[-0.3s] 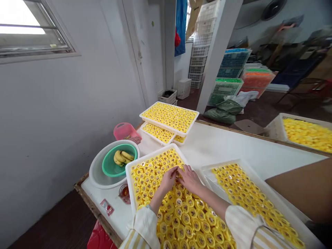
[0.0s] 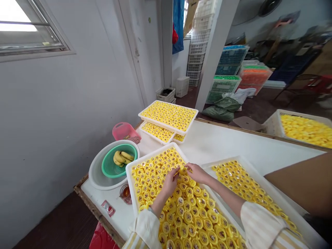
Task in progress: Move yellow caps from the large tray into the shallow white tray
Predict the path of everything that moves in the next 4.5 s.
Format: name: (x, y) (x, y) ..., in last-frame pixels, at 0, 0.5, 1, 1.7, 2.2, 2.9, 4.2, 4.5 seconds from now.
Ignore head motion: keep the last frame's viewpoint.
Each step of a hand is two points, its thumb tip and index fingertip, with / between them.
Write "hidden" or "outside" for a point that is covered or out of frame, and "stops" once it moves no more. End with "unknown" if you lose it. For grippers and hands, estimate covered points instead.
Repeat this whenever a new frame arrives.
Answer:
single yellow cap: hidden hidden hidden (196, 182) (198, 179) (262, 235) hidden hidden
left hand: (177, 176)/(181, 168) (181, 172)/(186, 168) (189, 184)/(195, 179) (188, 179)/(192, 178) (188, 174)/(187, 172) (247, 242)/(260, 240) unknown
right hand: (183, 171)/(184, 167) (195, 172)/(193, 170) (202, 183)/(198, 182) (196, 180)/(198, 180) (201, 176)/(200, 177) (276, 236)/(258, 228) unknown

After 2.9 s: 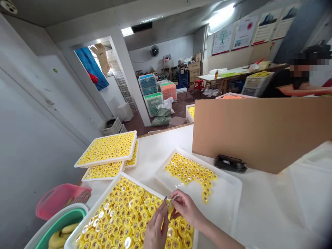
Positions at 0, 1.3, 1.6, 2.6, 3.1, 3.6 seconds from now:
single yellow cap: (170, 204) outside outside outside outside outside
left hand: (165, 217)/(170, 208) outside outside outside outside outside/(197, 239)
right hand: (170, 199)/(171, 201) outside/(229, 247) outside outside outside outside/(206, 234)

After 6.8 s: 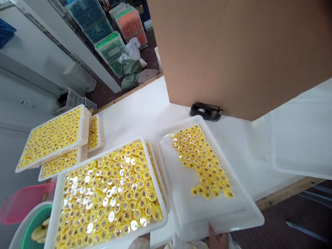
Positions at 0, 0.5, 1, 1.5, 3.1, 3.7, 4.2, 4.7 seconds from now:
small handful of yellow caps: hidden (201, 192) (201, 192) (201, 192) (196, 192) (198, 193) (198, 212) (73, 238)

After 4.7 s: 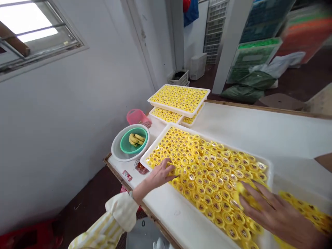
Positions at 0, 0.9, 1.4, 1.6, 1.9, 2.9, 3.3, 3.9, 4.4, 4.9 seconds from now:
small handful of yellow caps: hidden (168, 151) (174, 148) hidden hidden hidden hidden hidden hidden hidden
left hand: (177, 177)/(175, 170) (167, 182)/(173, 170) (160, 170)/(168, 167) unknown

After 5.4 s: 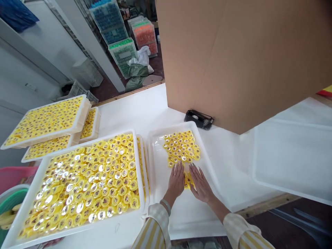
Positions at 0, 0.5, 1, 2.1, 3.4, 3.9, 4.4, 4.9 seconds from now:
single yellow cap: hidden hidden hidden hidden hidden (169, 143) (184, 147) (182, 156)
left hand: (184, 176)/(184, 166) (187, 175)/(185, 165) (186, 175)/(185, 165) (179, 150)/(177, 142) (165, 143)/(164, 139) (173, 141)/(168, 139) (190, 149)/(188, 142) (188, 158)/(183, 153)
right hand: (189, 182)/(187, 168) (187, 176)/(187, 165) (188, 176)/(187, 165) (180, 149)/(179, 140) (176, 143)/(176, 142) (174, 142)/(174, 139) (191, 158)/(197, 142) (202, 171)/(207, 156)

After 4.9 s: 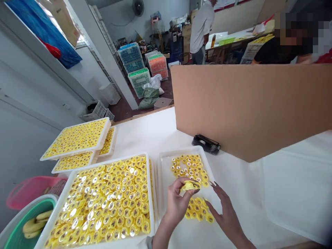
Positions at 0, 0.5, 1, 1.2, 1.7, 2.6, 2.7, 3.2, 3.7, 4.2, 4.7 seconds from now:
large handful of yellow caps: (199, 210) (199, 210) (191, 208) (194, 211) (196, 215) (196, 221) (191, 213) (82, 198) (80, 183) (81, 181) (77, 181)
single yellow cap: (190, 186) (177, 229) hidden hidden hidden hidden hidden hidden hidden hidden hidden
left hand: (195, 189)/(191, 183) (184, 228)/(179, 223) (187, 218)/(180, 200) (196, 223)/(191, 200) (195, 226)/(195, 205) (196, 228)/(192, 204) (187, 222)/(184, 200) (89, 208)/(80, 189) (87, 189)/(77, 179) (87, 186)/(79, 179) (84, 183)/(77, 176)
right hand: (209, 200)/(213, 186) (198, 221)/(195, 203) (196, 216)/(196, 201) (197, 216)/(195, 203) (197, 221)/(195, 208) (199, 225)/(190, 220) (193, 220)/(181, 220) (89, 201)/(86, 189) (88, 188)/(83, 179) (87, 186)/(82, 176) (83, 185)/(73, 173)

